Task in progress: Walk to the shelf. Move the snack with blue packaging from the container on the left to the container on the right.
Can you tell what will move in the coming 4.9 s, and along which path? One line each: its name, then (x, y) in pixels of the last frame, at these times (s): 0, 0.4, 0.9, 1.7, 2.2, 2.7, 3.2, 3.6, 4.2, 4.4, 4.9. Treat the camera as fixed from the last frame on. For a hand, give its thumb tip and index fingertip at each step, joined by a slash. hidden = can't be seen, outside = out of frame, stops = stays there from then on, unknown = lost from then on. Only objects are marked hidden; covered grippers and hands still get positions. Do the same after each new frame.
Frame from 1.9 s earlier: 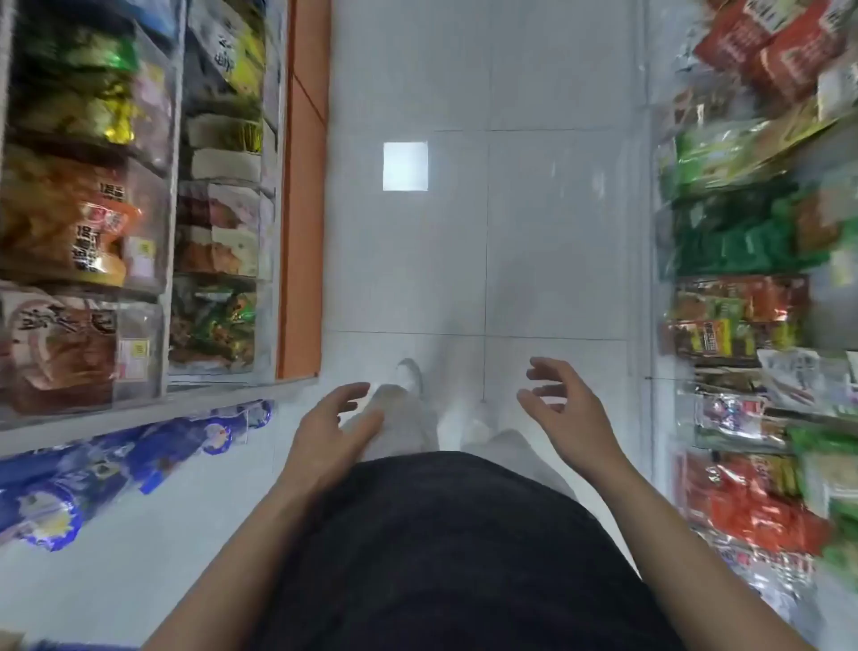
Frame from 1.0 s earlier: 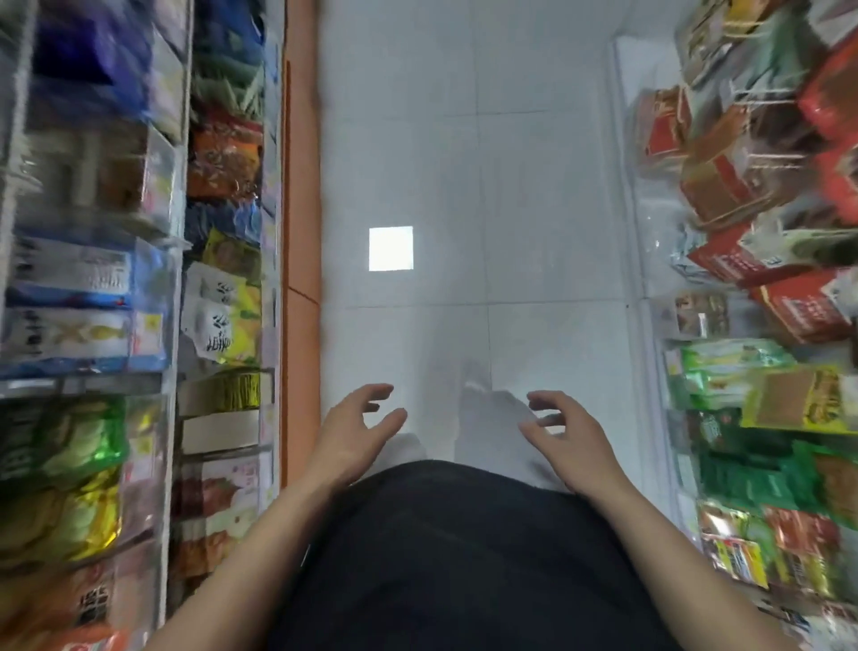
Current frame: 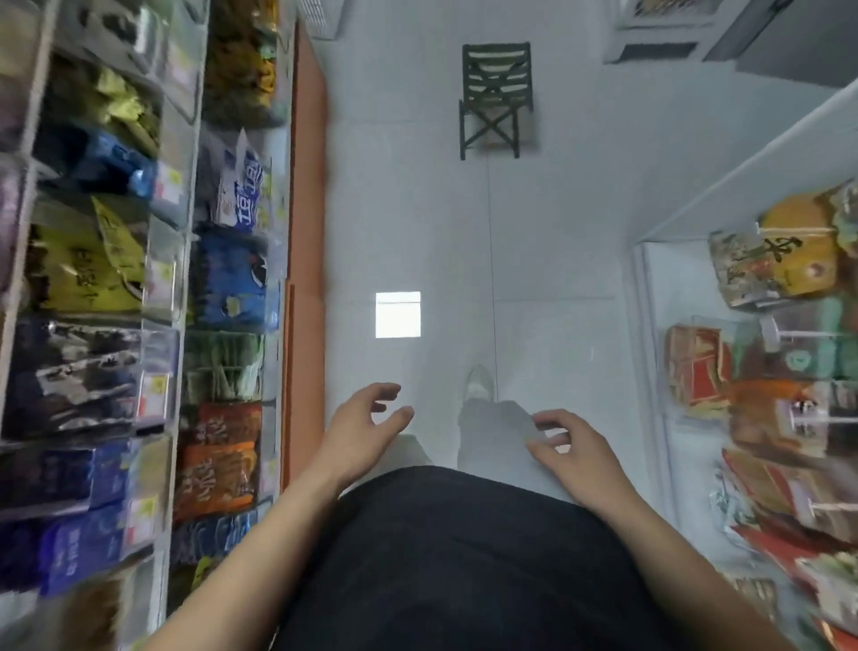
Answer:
blue and green snack packet: hidden hidden hidden hidden hidden (265, 46) (263, 34) outside hidden hidden hidden
left hand: (409, 405)/(402, 386) (377, 219)/(370, 224) outside outside outside (267, 41)/(258, 53) (263, 37)/(259, 31) (260, 17)/(250, 18) (242, 53)/(234, 59) (243, 60)/(237, 58) (248, 57)/(240, 66)
right hand: (529, 439)/(528, 419) (477, 171)/(480, 159) (516, 12)/(518, 12) outside outside (263, 25)/(253, 26) (264, 16)/(250, 14) outside (241, 3)/(228, 2) (220, 25)/(205, 27) (234, 64)/(219, 65)

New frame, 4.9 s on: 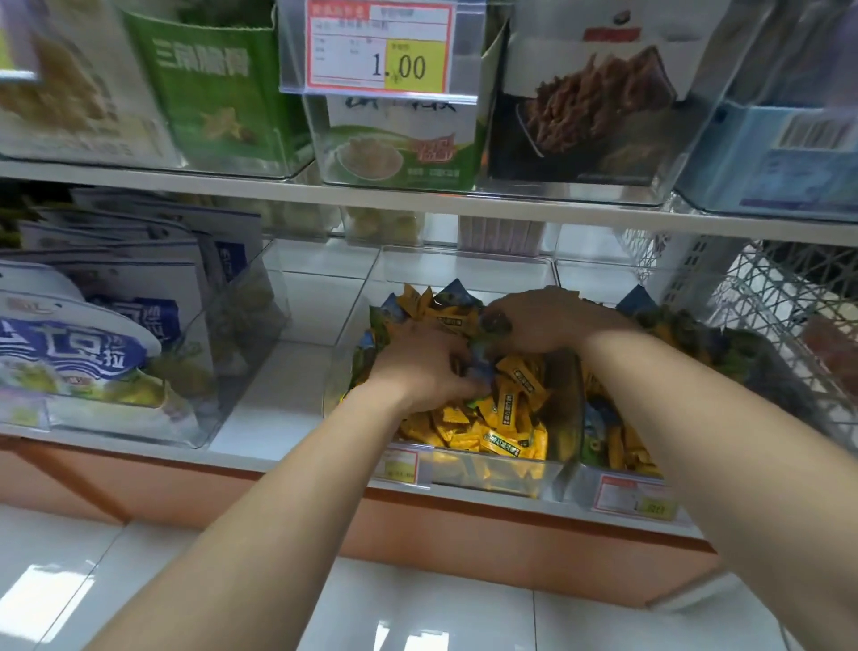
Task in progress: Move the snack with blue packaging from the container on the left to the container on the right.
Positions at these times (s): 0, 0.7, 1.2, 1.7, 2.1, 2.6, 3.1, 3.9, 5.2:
blue and green snack packet: (479, 368) (442, 338) (430, 331) (475, 313) (543, 406) (563, 396) (655, 367) hidden hidden
blue and green snack packet: (493, 325) (479, 335) (469, 328) (530, 313) (589, 379) (610, 442) (678, 381) hidden hidden
blue and green snack packet: hidden hidden hidden hidden hidden hidden hidden (361, 360) (287, 385)
left hand: (489, 383)/(475, 368) (456, 343)/(451, 319) (445, 335)/(433, 311) (493, 305)/(480, 288) (560, 410)/(548, 365) (591, 401)/(572, 369) (523, 406)/(527, 394) (368, 359)/(356, 362) (283, 368)/(276, 351)
right hand: (472, 355)/(486, 334) (479, 360)/(493, 339) (462, 341)/(466, 316) (540, 289)/(548, 282) (587, 391)/(606, 361) (573, 463)/(576, 375) (651, 387)/(650, 351) (430, 387)/(412, 368) (359, 367)/(350, 336)

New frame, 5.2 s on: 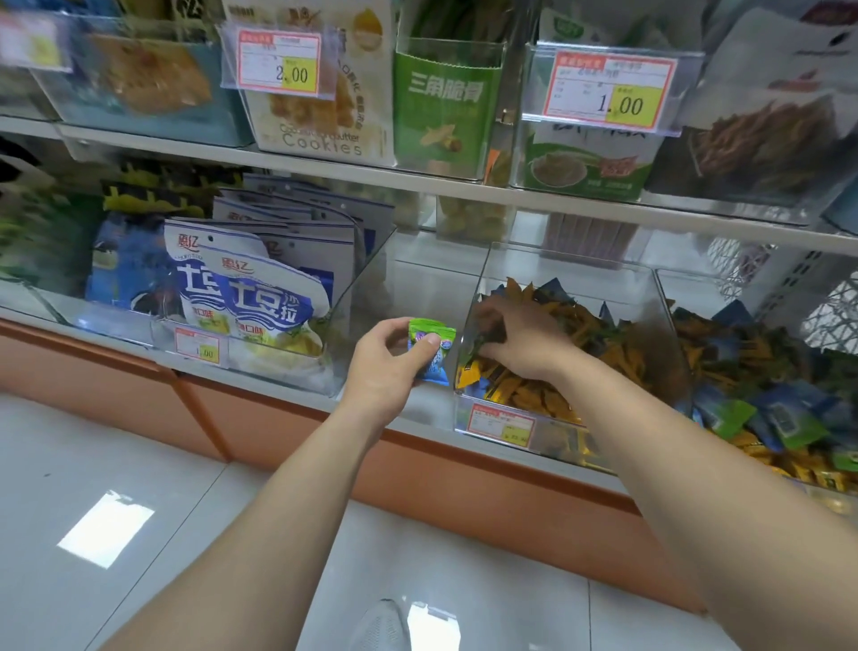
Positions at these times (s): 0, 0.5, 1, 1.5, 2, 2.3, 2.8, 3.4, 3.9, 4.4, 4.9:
blue and green snack packet: (432, 350) (436, 357) (436, 357) (441, 356) (553, 370) (618, 378) (749, 375) hidden hidden hidden hidden
blue and green snack packet: hidden hidden hidden (477, 374) (605, 359) (649, 402) hidden hidden hidden hidden hidden
left hand: (433, 335)/(423, 321) (441, 344)/(434, 334) (439, 345)/(433, 336) (446, 342)/(438, 333) (559, 359)/(551, 349) (628, 367)/(622, 358) (700, 355)/(699, 360) (606, 369)/(595, 374) (614, 347)/(603, 346) (634, 320)/(626, 306) (639, 325)/(644, 297)
right hand: (479, 345)/(471, 317) (498, 360)/(482, 364) (482, 377)/(491, 386) (488, 367)/(494, 372) (602, 350)/(596, 338) (646, 351)/(628, 363) (750, 332)/(745, 342) (682, 364)/(691, 331) (671, 384)/(679, 348) (672, 384)/(672, 356) (672, 385)/(673, 360)

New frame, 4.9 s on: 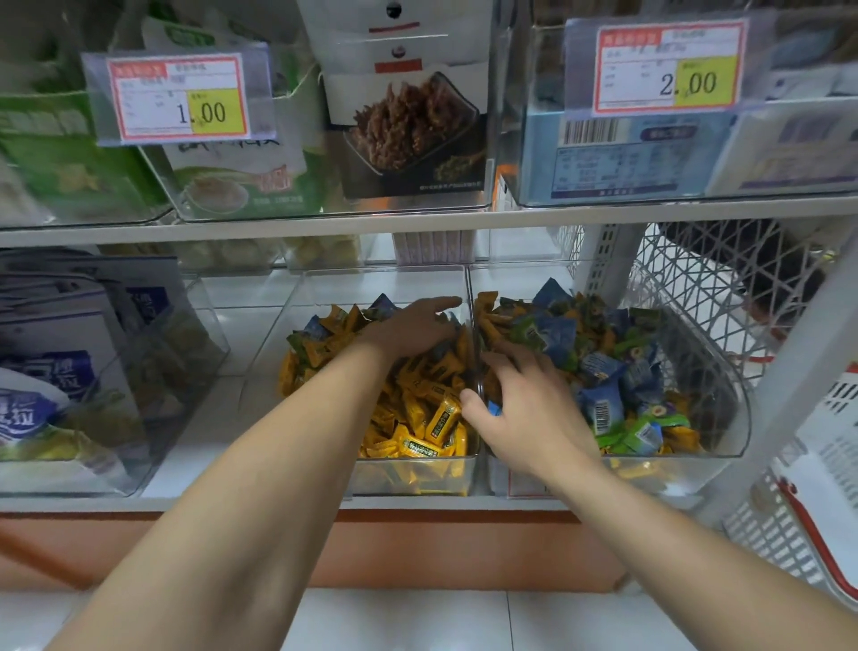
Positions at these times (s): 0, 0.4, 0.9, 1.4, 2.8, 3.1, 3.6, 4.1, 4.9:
blue and green snack packet: hidden (395, 314) (270, 405) (258, 394) (262, 391) (315, 395) (337, 414) (422, 367) hidden
blue and green snack packet: hidden hidden hidden (397, 291) (385, 288) (391, 316) (381, 336) (555, 287) hidden
left hand: (457, 327)/(462, 296) (403, 304)/(404, 295) (279, 389)/(270, 369) (259, 379)/(247, 361) (266, 372)/(256, 355) (311, 379)/(307, 360) (336, 397)/(337, 377) (423, 348)/(414, 328) (430, 355)/(420, 332)
right hand: (466, 389)/(481, 357) (464, 392)/(482, 357) (390, 333)/(374, 323) (394, 293)/(392, 292) (363, 299)/(374, 295) (368, 313)/(386, 308) (383, 352)/(397, 345) (521, 305)/(535, 297) (545, 323)/(552, 309)

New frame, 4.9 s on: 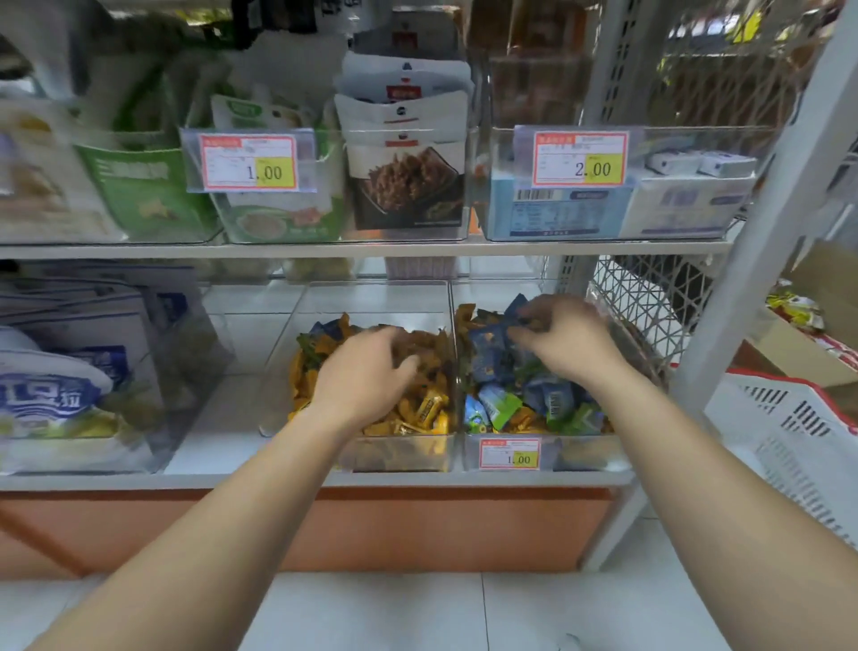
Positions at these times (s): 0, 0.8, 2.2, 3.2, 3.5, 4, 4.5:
blue and green snack packet: hidden hidden (300, 361) (223, 382) stops
blue and green snack packet: hidden hidden hidden (327, 342) (325, 339) (326, 339) (320, 317)
left hand: (417, 352)/(408, 335) (264, 411)/(265, 390) (291, 357)/(288, 336) (244, 383)/(225, 353) stops
right hand: (508, 329)/(515, 318) (362, 347)/(361, 342) (318, 362)/(305, 343) (332, 373)/(340, 358) (333, 359)/(331, 330) (329, 363)/(316, 330) (315, 337)/(315, 314)

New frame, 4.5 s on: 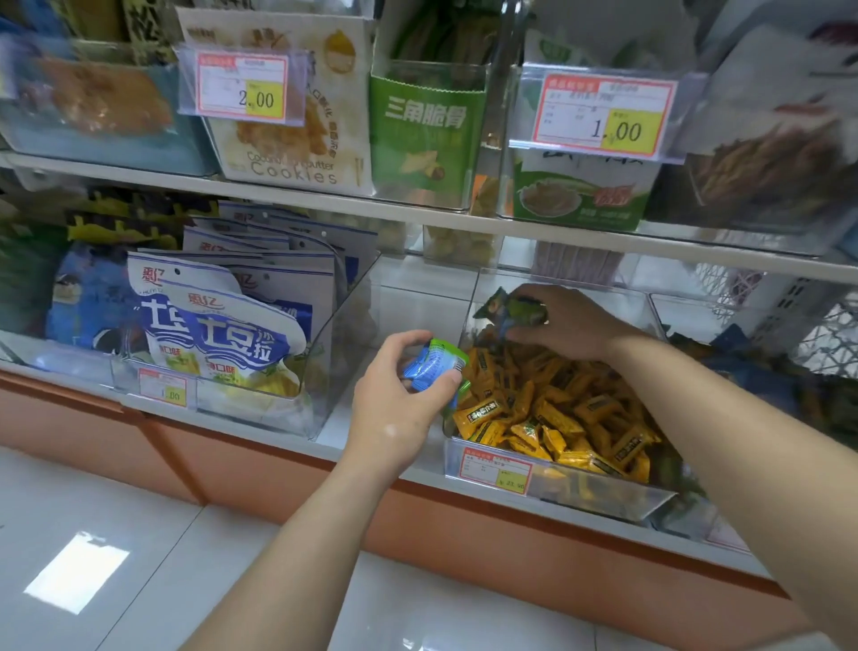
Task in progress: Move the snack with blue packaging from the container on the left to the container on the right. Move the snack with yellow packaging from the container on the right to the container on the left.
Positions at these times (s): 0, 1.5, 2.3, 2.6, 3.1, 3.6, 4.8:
blue and green snack packet: hidden hidden (536, 338) (543, 335) (562, 382) (616, 357) hidden
blue and green snack packet: hidden hidden hidden hidden hidden (521, 346) (553, 354)
left hand: (457, 373)/(436, 336) (557, 397)/(523, 405) (563, 363)/(537, 337) (546, 360)/(545, 328) (565, 422)/(541, 366) (538, 399)/(553, 368) (573, 358)/(547, 334)
right hand: (505, 333)/(503, 306) (624, 369)/(645, 317) (625, 367)/(625, 340) (629, 370)/(639, 334) (568, 399)/(541, 374) (615, 356)/(612, 350) (614, 346)/(613, 335)

